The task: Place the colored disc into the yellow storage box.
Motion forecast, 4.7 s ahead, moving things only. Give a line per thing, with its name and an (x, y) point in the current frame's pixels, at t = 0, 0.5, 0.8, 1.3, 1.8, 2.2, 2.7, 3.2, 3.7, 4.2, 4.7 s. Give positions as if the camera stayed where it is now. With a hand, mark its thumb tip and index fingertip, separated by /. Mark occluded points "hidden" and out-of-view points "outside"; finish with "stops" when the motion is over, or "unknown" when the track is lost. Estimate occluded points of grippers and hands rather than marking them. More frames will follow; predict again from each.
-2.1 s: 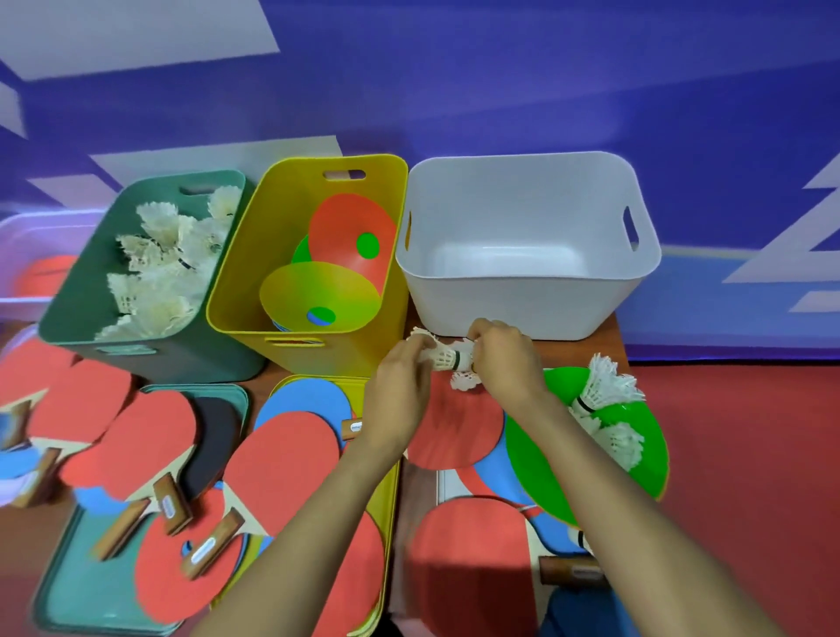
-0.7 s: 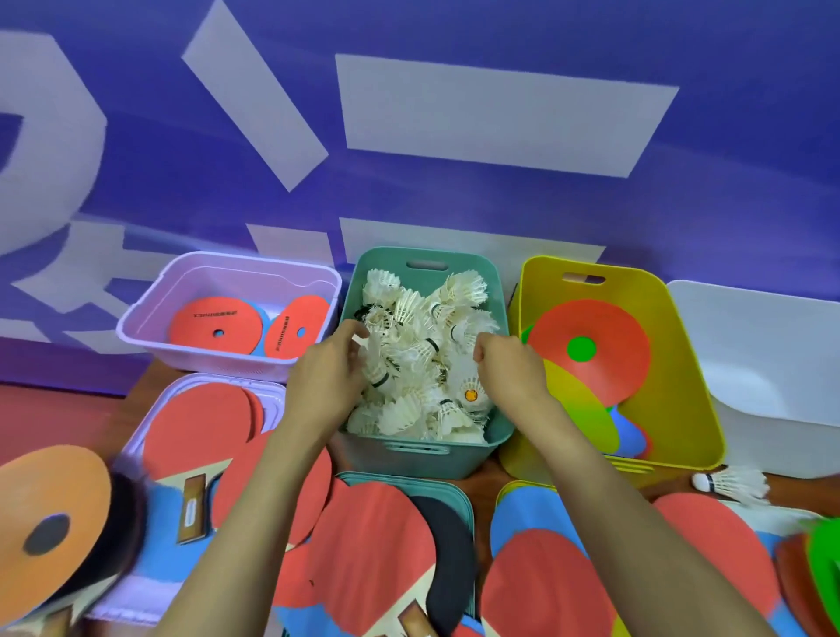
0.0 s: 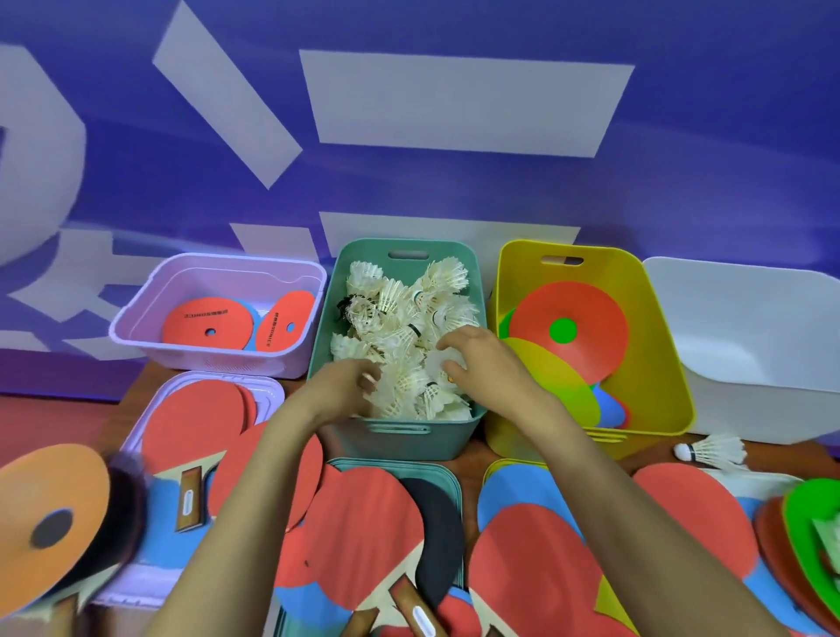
white feather shuttlecock: (824, 542) (824, 542) (822, 546) (818, 551) (794, 516) (688, 428) (369, 360) (355, 353) (356, 350) (355, 361) (355, 361)
white feather shuttlecock: outside outside outside outside outside (730, 406) (458, 331) (403, 355) (403, 356) (412, 370) hidden
left hand: (372, 412)/(377, 379) (610, 407)/(605, 369) (782, 506)/(781, 471) outside (825, 523)/(822, 515) (712, 456)/(700, 453) (358, 377)/(360, 378) (342, 360)/(351, 356) (347, 372)/(357, 370) (366, 386)/(362, 365) (600, 381)/(591, 350)
right hand: (445, 358)/(438, 340) (643, 405)/(631, 372) outside/(822, 476) outside outside (772, 437)/(757, 415) (476, 344)/(463, 331) (432, 367)/(406, 358) (432, 357)/(405, 356) (414, 397)/(404, 374) (635, 392)/(633, 351)

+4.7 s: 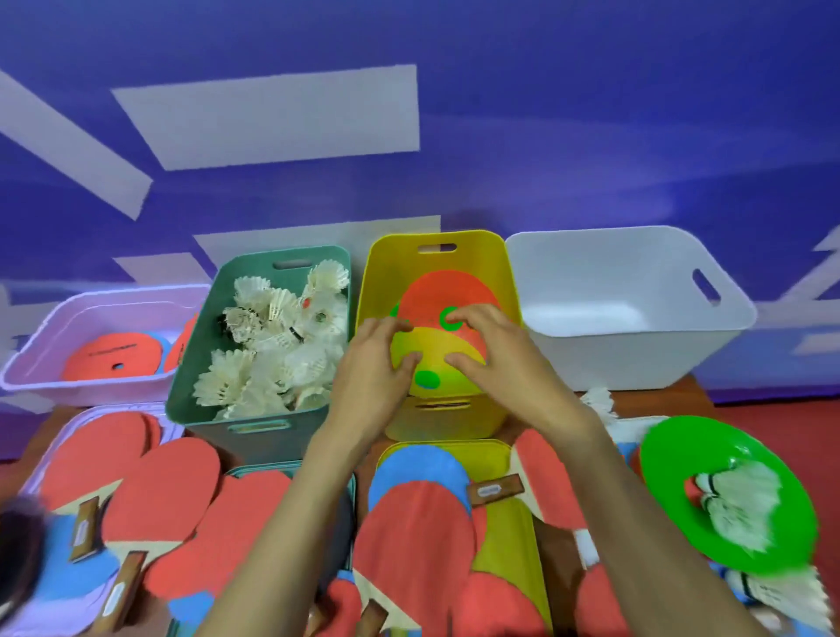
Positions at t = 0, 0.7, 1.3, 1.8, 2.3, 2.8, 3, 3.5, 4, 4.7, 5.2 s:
frayed shuttlecock with purple center: (736, 521) (762, 524) (656, 460) (274, 387) (254, 360) (247, 353) (239, 352) stops
frayed white shuttlecock: (743, 486) (721, 484) (643, 429) (375, 350) (317, 342) (309, 335) (315, 344) hidden hidden hidden hidden
left hand: (419, 352)/(413, 325) (745, 522)/(722, 489) (587, 443)/(591, 432) (250, 393)/(252, 379) (251, 359)/(270, 348) (258, 351)/(277, 342) (262, 359)/(273, 351) (285, 400)/(285, 377) (288, 393)/(290, 365) (601, 470)/(596, 440) (749, 580)/(741, 550)
right hand: (446, 357)/(443, 320) (776, 500)/(747, 457) (686, 415)/(673, 406) (392, 332)/(384, 328) (332, 335)/(317, 326) (330, 323)/(319, 322) (335, 321)/(329, 325) (329, 364)/(313, 356) (305, 366)/(298, 334) (657, 456)/(645, 415) (803, 566)/(813, 544)

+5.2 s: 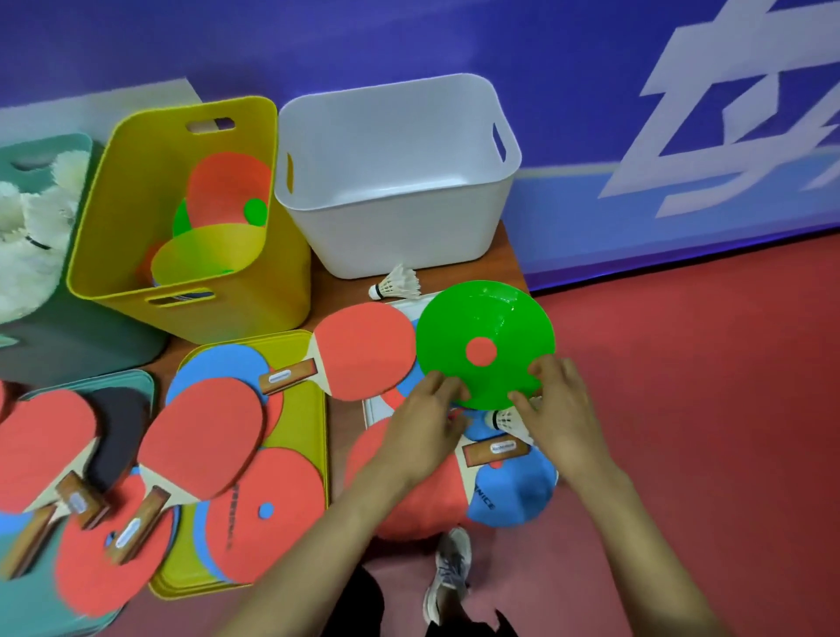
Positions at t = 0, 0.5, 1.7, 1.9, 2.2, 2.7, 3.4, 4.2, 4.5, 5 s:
white feather shuttlecock: (509, 422) (533, 434) (312, 342) (301, 347) (249, 348) outside outside (15, 210) outside hidden
white feather shuttlecock: (395, 285) (395, 285) (369, 292) (351, 296) (300, 299) (56, 249) outside (26, 209) (6, 210) hidden
left hand: (464, 414)/(464, 391) (527, 464)/(529, 406) (322, 349)/(287, 314) (309, 358)/(272, 323) (264, 365)/(223, 334) (15, 297)/outside outside (11, 244)/(19, 181) outside outside
right hand: (516, 396)/(530, 376) (563, 411)/(557, 403) (384, 285)/(378, 282) (362, 291)/(350, 290) (316, 293)/(301, 292) (79, 243)/(53, 246) outside (50, 224)/(40, 222) (15, 214)/(28, 220) outside

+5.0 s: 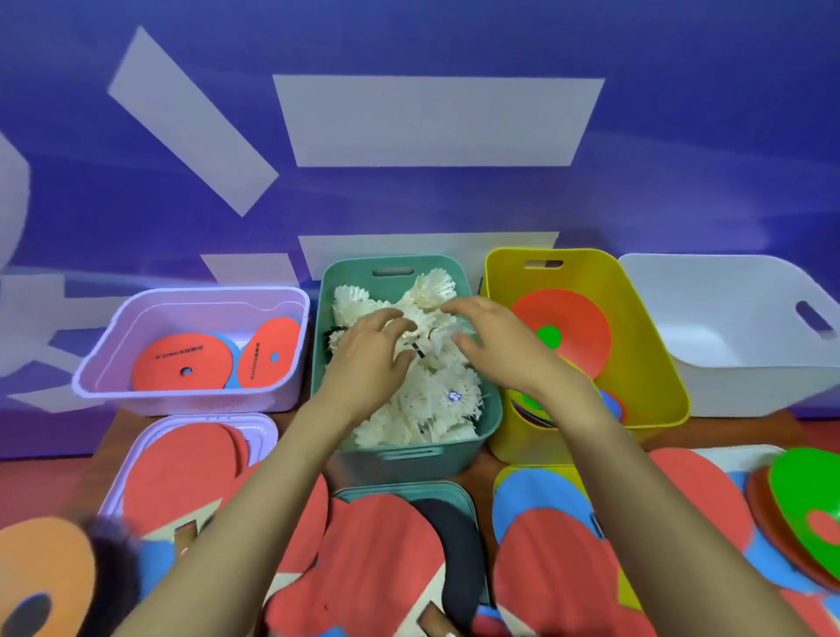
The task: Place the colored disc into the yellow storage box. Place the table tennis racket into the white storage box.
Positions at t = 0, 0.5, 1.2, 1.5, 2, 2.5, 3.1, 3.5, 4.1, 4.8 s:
red table tennis racket: (291, 519) (291, 519) (291, 519) (291, 519) (272, 523) (244, 516) (169, 428) (381, 322) (637, 295) (696, 308)
red table tennis racket: (378, 562) (378, 562) (378, 562) (378, 562) (382, 573) (370, 567) (293, 492) (587, 392) outside outside
left hand: (412, 348)/(413, 323) (523, 503)/(512, 477) (354, 598)/(342, 574) (297, 618)/(288, 586) (251, 614)/(227, 592) (256, 612)/(220, 587) (222, 538)/(163, 532) (395, 433)/(364, 408) (640, 354)/(620, 314) (677, 315)/(675, 290)
right hand: (454, 332)/(439, 303) (598, 500)/(569, 474) (413, 556)/(411, 509) (395, 571)/(421, 503) (434, 625)/(431, 543) (423, 591)/(415, 541) (381, 530)/(366, 485) (545, 415)/(551, 360) (790, 330)/(785, 300) (752, 353)/(721, 333)

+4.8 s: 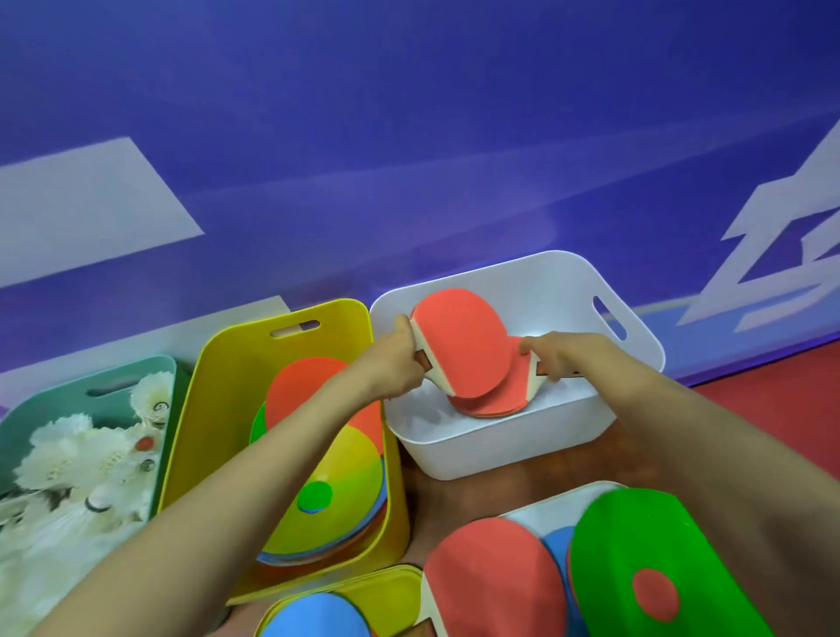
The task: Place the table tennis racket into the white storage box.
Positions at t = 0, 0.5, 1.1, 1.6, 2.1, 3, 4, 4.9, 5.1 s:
red table tennis racket: (458, 344) (480, 363) (491, 363) (512, 365) stops
red table tennis racket: (500, 382) (538, 411) (538, 411) (538, 411) hidden hidden hidden hidden hidden
green disc cone: (659, 575) (659, 575) (659, 575) (659, 575) (659, 575) (643, 583) (404, 478) (309, 398) (315, 417)
orange disc cone: hidden hidden hidden hidden hidden (576, 598) (248, 600) (304, 500) (275, 517)
left hand: (416, 368)/(409, 338) (442, 395)/(432, 366) (448, 381)/(442, 354) (474, 376)/(467, 359) (478, 396)/(481, 354) (588, 622)/(580, 592) outside (255, 534)/(244, 461) (268, 509)/(255, 453)
right hand: (549, 375)/(524, 352) (540, 365)/(532, 340) (546, 376)/(535, 349) (546, 373)/(537, 347) (541, 365)/(533, 330) (700, 544)/(690, 490) (513, 455)/(498, 439) (350, 363)/(341, 346) (346, 382)/(331, 345)

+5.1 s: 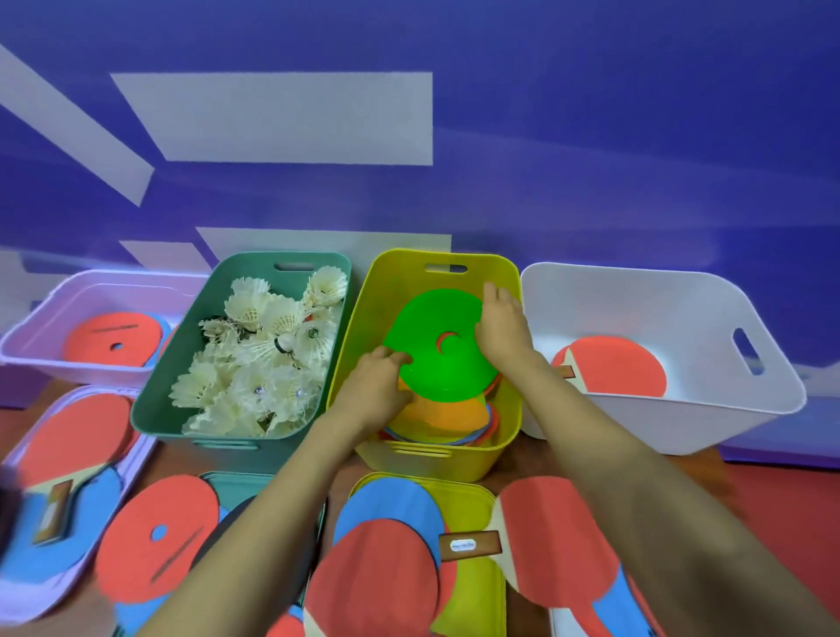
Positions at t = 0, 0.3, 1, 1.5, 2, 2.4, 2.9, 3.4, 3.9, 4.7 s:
red table tennis racket: (554, 541) (554, 541) (554, 541) (560, 540) (572, 540) (619, 515) (629, 392) (611, 312) (613, 322) (631, 357)
red table tennis racket: (675, 589) (675, 589) (675, 589) (695, 589) (709, 574) (741, 520) (765, 395) (630, 349) (642, 379) (642, 379)
left hand: (415, 394)/(410, 351) (504, 393)/(499, 354) (532, 594)/(512, 523) (487, 553)/(483, 530) (517, 591)/(503, 554) (574, 602)/(549, 556) (571, 478)/(547, 437) (553, 338)/(554, 308) (564, 331)/(562, 310) (608, 350)/(607, 329)
right hand: (491, 322)/(486, 288) (562, 374)/(566, 330) (693, 632)/(705, 572) outside/(759, 595) outside/(770, 585) (787, 628)/(790, 563) (787, 486)/(794, 426) (675, 372)/(664, 354) (687, 363)/(681, 346) (674, 348)/(665, 324)

